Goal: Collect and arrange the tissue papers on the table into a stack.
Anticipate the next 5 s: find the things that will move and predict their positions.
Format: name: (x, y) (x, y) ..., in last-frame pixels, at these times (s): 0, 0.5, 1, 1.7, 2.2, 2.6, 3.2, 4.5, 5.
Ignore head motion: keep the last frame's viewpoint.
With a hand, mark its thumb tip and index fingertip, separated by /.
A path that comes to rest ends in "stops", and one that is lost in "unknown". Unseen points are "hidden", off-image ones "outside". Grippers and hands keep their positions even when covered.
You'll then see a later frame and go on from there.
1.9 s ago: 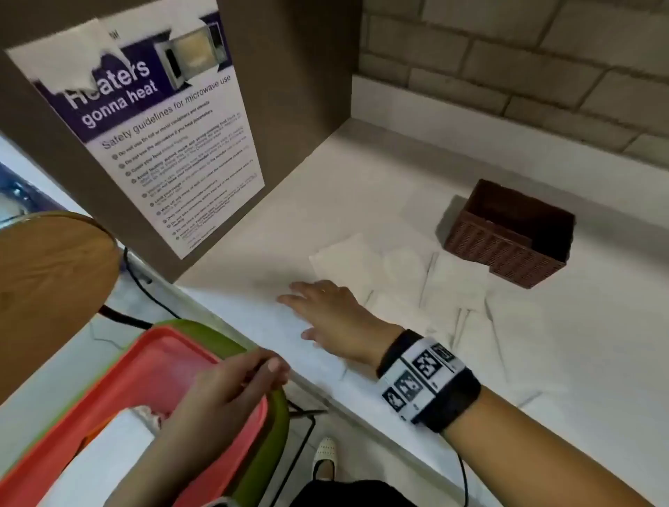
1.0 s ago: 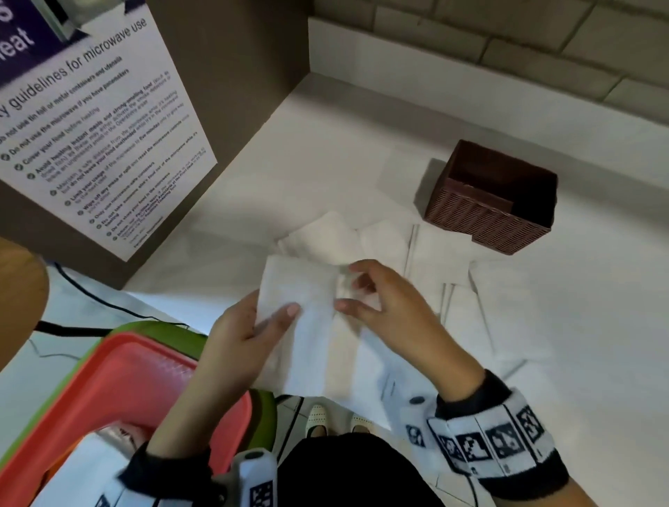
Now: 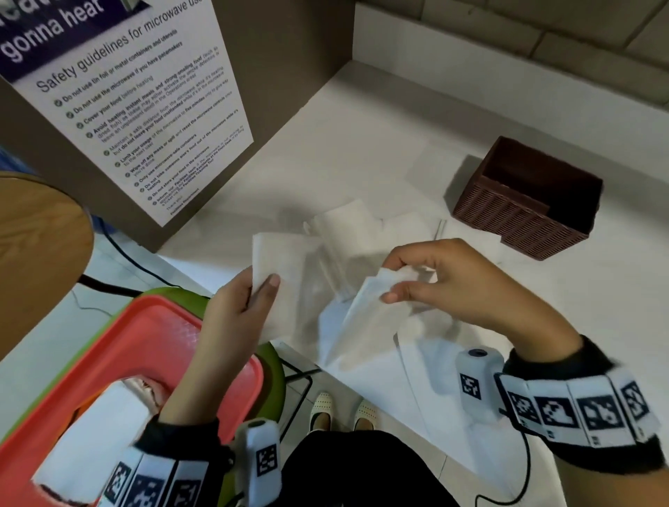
gathered stack of white tissues: (291, 287) (335, 326) (273, 329) (256, 303) (346, 317) (374, 332) (299, 307) (326, 305) (345, 260)
folded white tissue: (366, 319) (356, 334) hidden hidden hidden hidden hidden hidden hidden
folded white tissue: (350, 240) (350, 240) (332, 247) (387, 231) (466, 401) (387, 339) hidden hidden hidden
folded white tissue: (408, 230) (408, 230) (408, 230) (408, 230) (408, 230) (408, 230) (404, 270) (448, 272) (469, 225)
left hand: (274, 274)/(278, 294) (313, 271)/(341, 307) (261, 306)/(265, 301) (247, 282)/(254, 282) (340, 292)/(343, 295) (358, 276)/(378, 287) (290, 285)/(292, 279) (324, 280)/(318, 273) (338, 250)/(335, 237)
right hand: (379, 299)/(379, 286) (335, 280)/(341, 276) (352, 251)/(317, 214) (411, 239)/(400, 213) (463, 331)/(457, 321) (378, 278)/(373, 273) (397, 247)/(391, 221) (446, 257)/(463, 229) (495, 238)/(498, 225)

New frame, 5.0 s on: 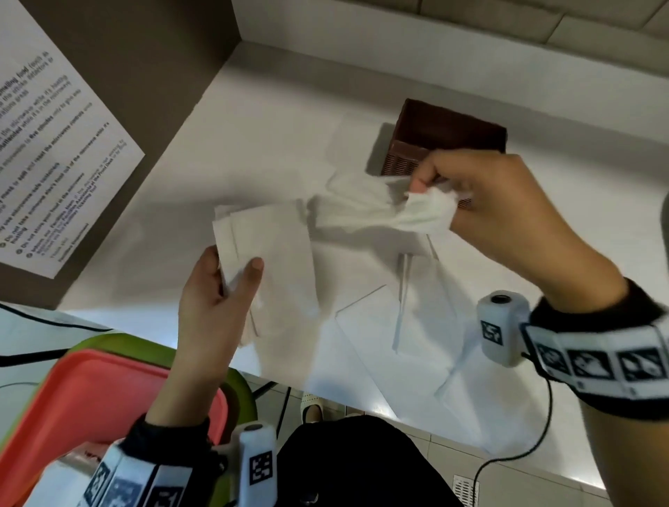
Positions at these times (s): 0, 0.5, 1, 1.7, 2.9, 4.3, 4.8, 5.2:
gathered stack of white tissues: (269, 268) (339, 339) (343, 377) (295, 331) (290, 318) (259, 343) (390, 317) (405, 275)
folded white tissue: (382, 204) (359, 340) hidden hidden hidden hidden hidden hidden
folded white tissue: hidden (536, 372) (536, 372) (515, 380) (525, 319) hidden hidden hidden
folded white tissue: (426, 308) (426, 308) (426, 308) (426, 308) (426, 308) (404, 355) (406, 320) hidden
left hand: (257, 260)/(253, 245) (327, 297)/(348, 309) (357, 341)/(361, 314) (301, 298)/(286, 289) (288, 289)/(286, 278) (248, 316)/(247, 304) (374, 281)/(366, 254) (412, 245)/(381, 216)
right hand: (408, 213)/(407, 200) (355, 295)/(362, 265) (359, 319)/(353, 290) (520, 370)/(514, 335) (513, 306)/(501, 287) (384, 350)/(362, 304) (418, 288)/(400, 259) (412, 217)/(459, 181)

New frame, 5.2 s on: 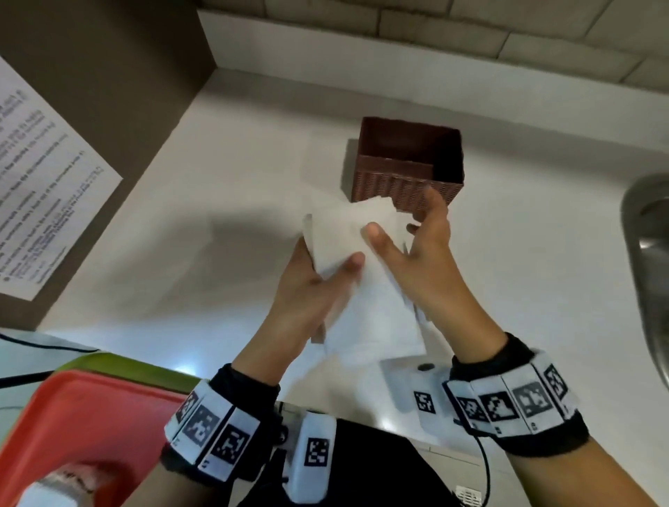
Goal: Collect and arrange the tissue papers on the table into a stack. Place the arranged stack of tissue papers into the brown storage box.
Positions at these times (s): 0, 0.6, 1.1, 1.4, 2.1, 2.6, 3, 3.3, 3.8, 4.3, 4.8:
gathered stack of white tissues: (364, 280) (376, 249) (371, 281) (369, 236) (333, 230) (343, 220) (377, 234) (365, 248) (365, 238) (380, 185) (398, 190)
left hand: (364, 251)/(340, 225) (390, 283)/(354, 238) (366, 232)/(353, 229) (368, 256)/(330, 206) (316, 197)/(308, 190) (351, 221)/(324, 203) (377, 245)/(352, 216) (373, 270)/(344, 232) (369, 256)/(353, 235) (352, 171)/(340, 168) (352, 158)/(336, 149)
right hand: (364, 225)/(411, 189) (374, 266)/(399, 227) (395, 222)/(375, 235) (395, 234)/(386, 212) (378, 261)/(382, 246) (367, 291)/(380, 251) (374, 249)/(386, 215) (363, 264)/(379, 229) (367, 249)/(371, 225) (407, 197)/(399, 180) (461, 166)/(465, 159)

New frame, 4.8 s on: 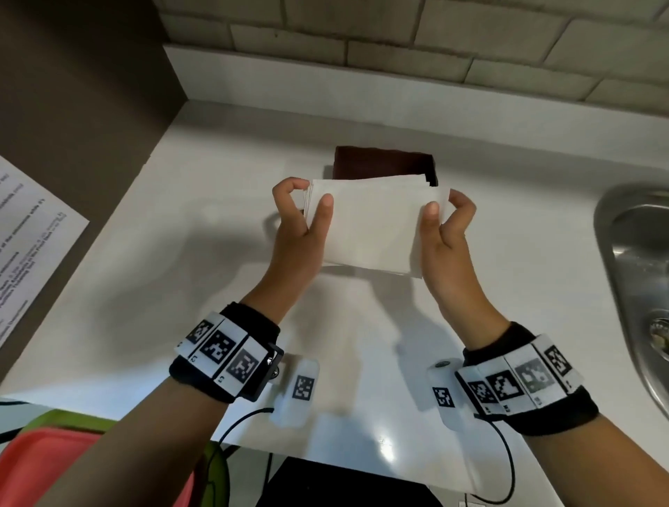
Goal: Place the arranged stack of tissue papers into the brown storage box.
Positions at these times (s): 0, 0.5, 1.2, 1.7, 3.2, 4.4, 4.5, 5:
gathered stack of white tissues: (373, 225) (359, 261) (337, 277) (350, 315) (363, 310) (386, 170) (386, 173) (384, 190)
left hand: (325, 195)/(308, 186) (310, 223)/(298, 195) (342, 267)/(318, 239) (359, 294)/(321, 236) (305, 291)/(309, 301) (354, 170)/(361, 152) (354, 169)/(358, 152) (363, 190)/(359, 190)
right hand: (433, 201)/(437, 191) (384, 249)/(404, 230) (367, 256)/(366, 252) (375, 266)/(369, 259) (395, 296)/(403, 276) (426, 158)/(436, 125) (420, 164)/(420, 145) (403, 184)/(400, 178)

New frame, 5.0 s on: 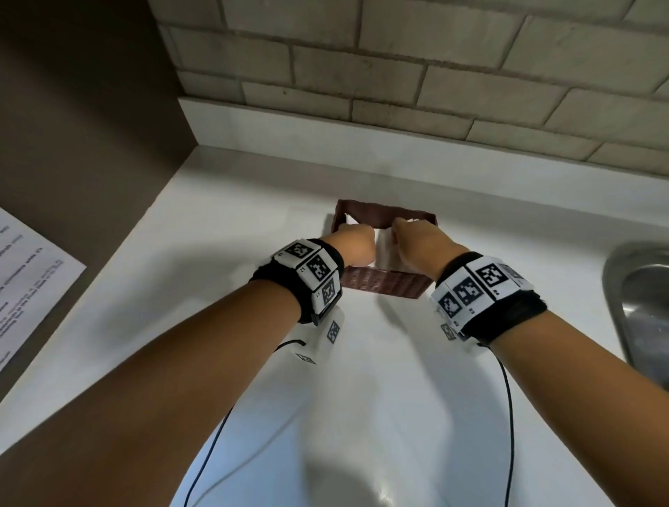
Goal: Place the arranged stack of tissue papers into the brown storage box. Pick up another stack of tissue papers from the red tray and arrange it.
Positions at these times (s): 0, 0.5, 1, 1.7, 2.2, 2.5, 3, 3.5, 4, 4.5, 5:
left hand: (363, 245)/(359, 243) (363, 252)/(358, 259) (265, 409)/(276, 378) outside outside outside outside outside outside outside outside
right hand: (404, 240)/(401, 232) (401, 248)/(405, 249) (345, 310)/(337, 288) outside outside outside outside outside outside outside outside

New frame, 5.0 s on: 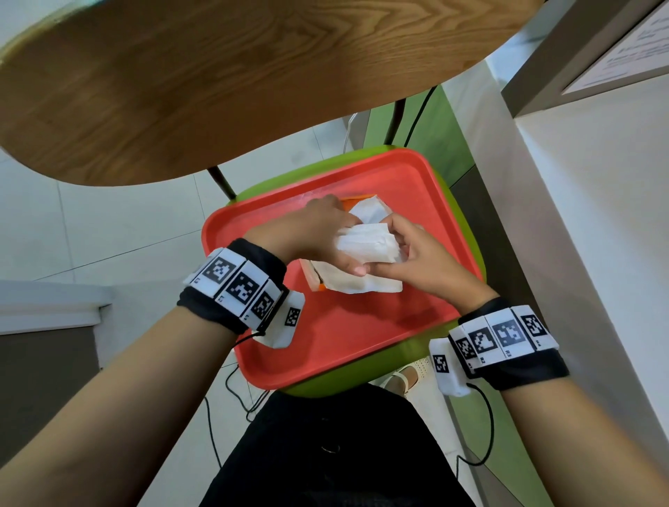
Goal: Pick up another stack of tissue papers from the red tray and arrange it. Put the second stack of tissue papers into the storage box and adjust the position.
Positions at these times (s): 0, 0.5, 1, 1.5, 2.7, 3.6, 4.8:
thick stack of white tissues: (364, 251) (366, 253) (371, 221) (397, 170) outside outside outside
left hand: (365, 275)/(360, 240) (363, 274)/(356, 233) (355, 223)/(339, 186) (343, 207)/(357, 240) outside outside outside
right hand: (360, 268)/(374, 244) (368, 260)/(380, 235) (389, 214)/(394, 193) (431, 170)/(410, 159) outside outside outside

